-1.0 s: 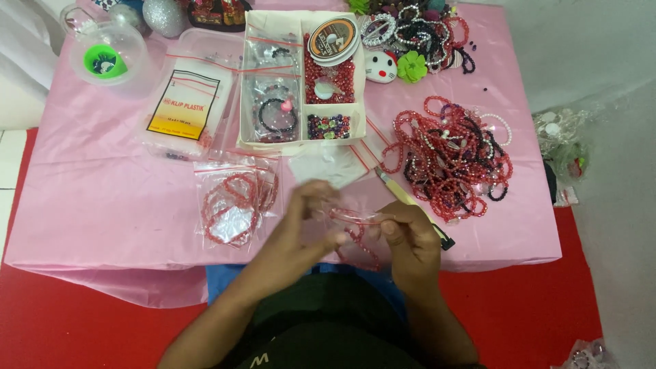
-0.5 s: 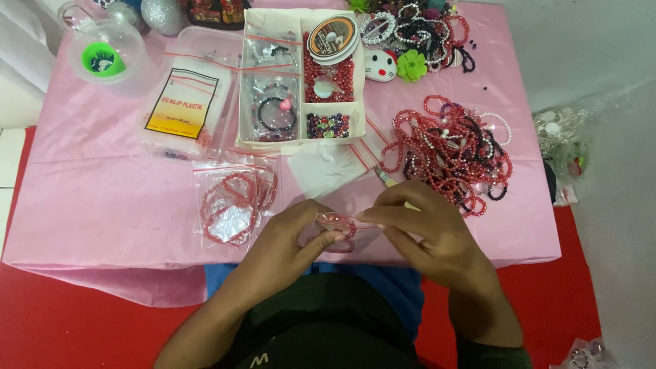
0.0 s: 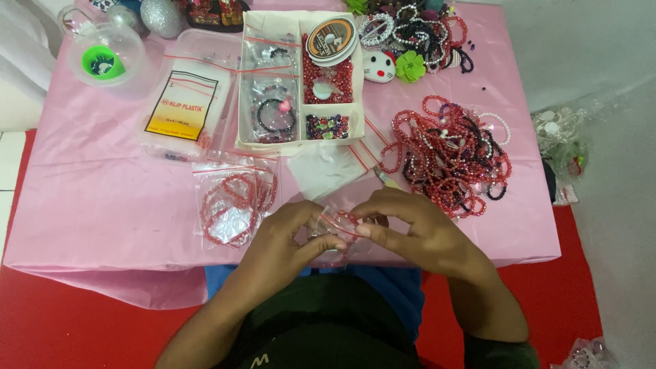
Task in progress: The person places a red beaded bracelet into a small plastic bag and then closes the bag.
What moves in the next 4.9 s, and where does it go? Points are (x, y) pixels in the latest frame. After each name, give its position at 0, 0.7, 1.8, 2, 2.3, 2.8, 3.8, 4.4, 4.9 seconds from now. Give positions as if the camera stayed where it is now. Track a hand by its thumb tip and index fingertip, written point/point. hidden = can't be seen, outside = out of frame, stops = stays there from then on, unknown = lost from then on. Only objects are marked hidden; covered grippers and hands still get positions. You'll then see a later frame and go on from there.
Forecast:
small clear zip bag: (334, 236) (334, 233) (333, 241) (332, 258) (330, 265) (339, 263) (322, 248) (351, 246) (357, 236)
red beaded bracelet: (346, 228) (411, 172) (405, 213) (379, 222) (350, 239) (350, 238) (357, 202) (372, 198) (382, 187)
left hand: (347, 244)/(337, 224) (332, 240)/(325, 225) (343, 246)/(329, 236) (352, 260)/(339, 239) (355, 262)/(342, 244) (341, 233)/(348, 237) (321, 223)/(323, 215) (352, 230)/(352, 216) (358, 224)/(353, 210)
right hand: (362, 225)/(348, 222) (462, 157)/(442, 155) (399, 219)/(379, 194) (372, 233)/(369, 221) (352, 237)/(354, 234) (351, 227)/(354, 229) (357, 207)/(360, 201) (377, 191)/(364, 193) (383, 183)/(370, 184)

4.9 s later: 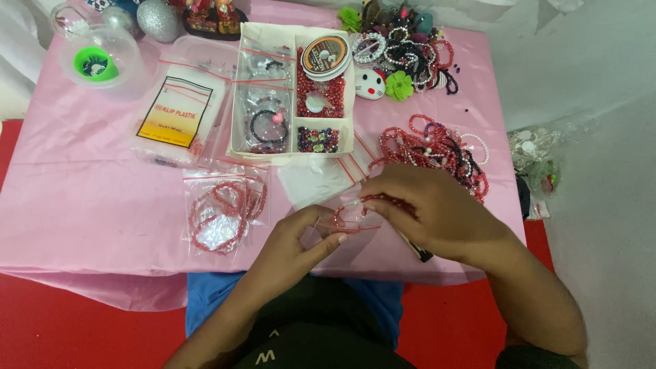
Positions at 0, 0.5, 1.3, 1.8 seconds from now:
small clear zip bag: (342, 247) (342, 252) (306, 264) (299, 260)
red beaded bracelet: (367, 207) (365, 196) (331, 233) (331, 228)
left hand: (343, 236)/(340, 222) (341, 241)/(332, 225) (315, 262)/(303, 252) (310, 259)/(295, 243)
right hand: (368, 200)/(356, 200) (375, 186)/(360, 181) (355, 231)/(346, 217) (352, 227)/(344, 212)

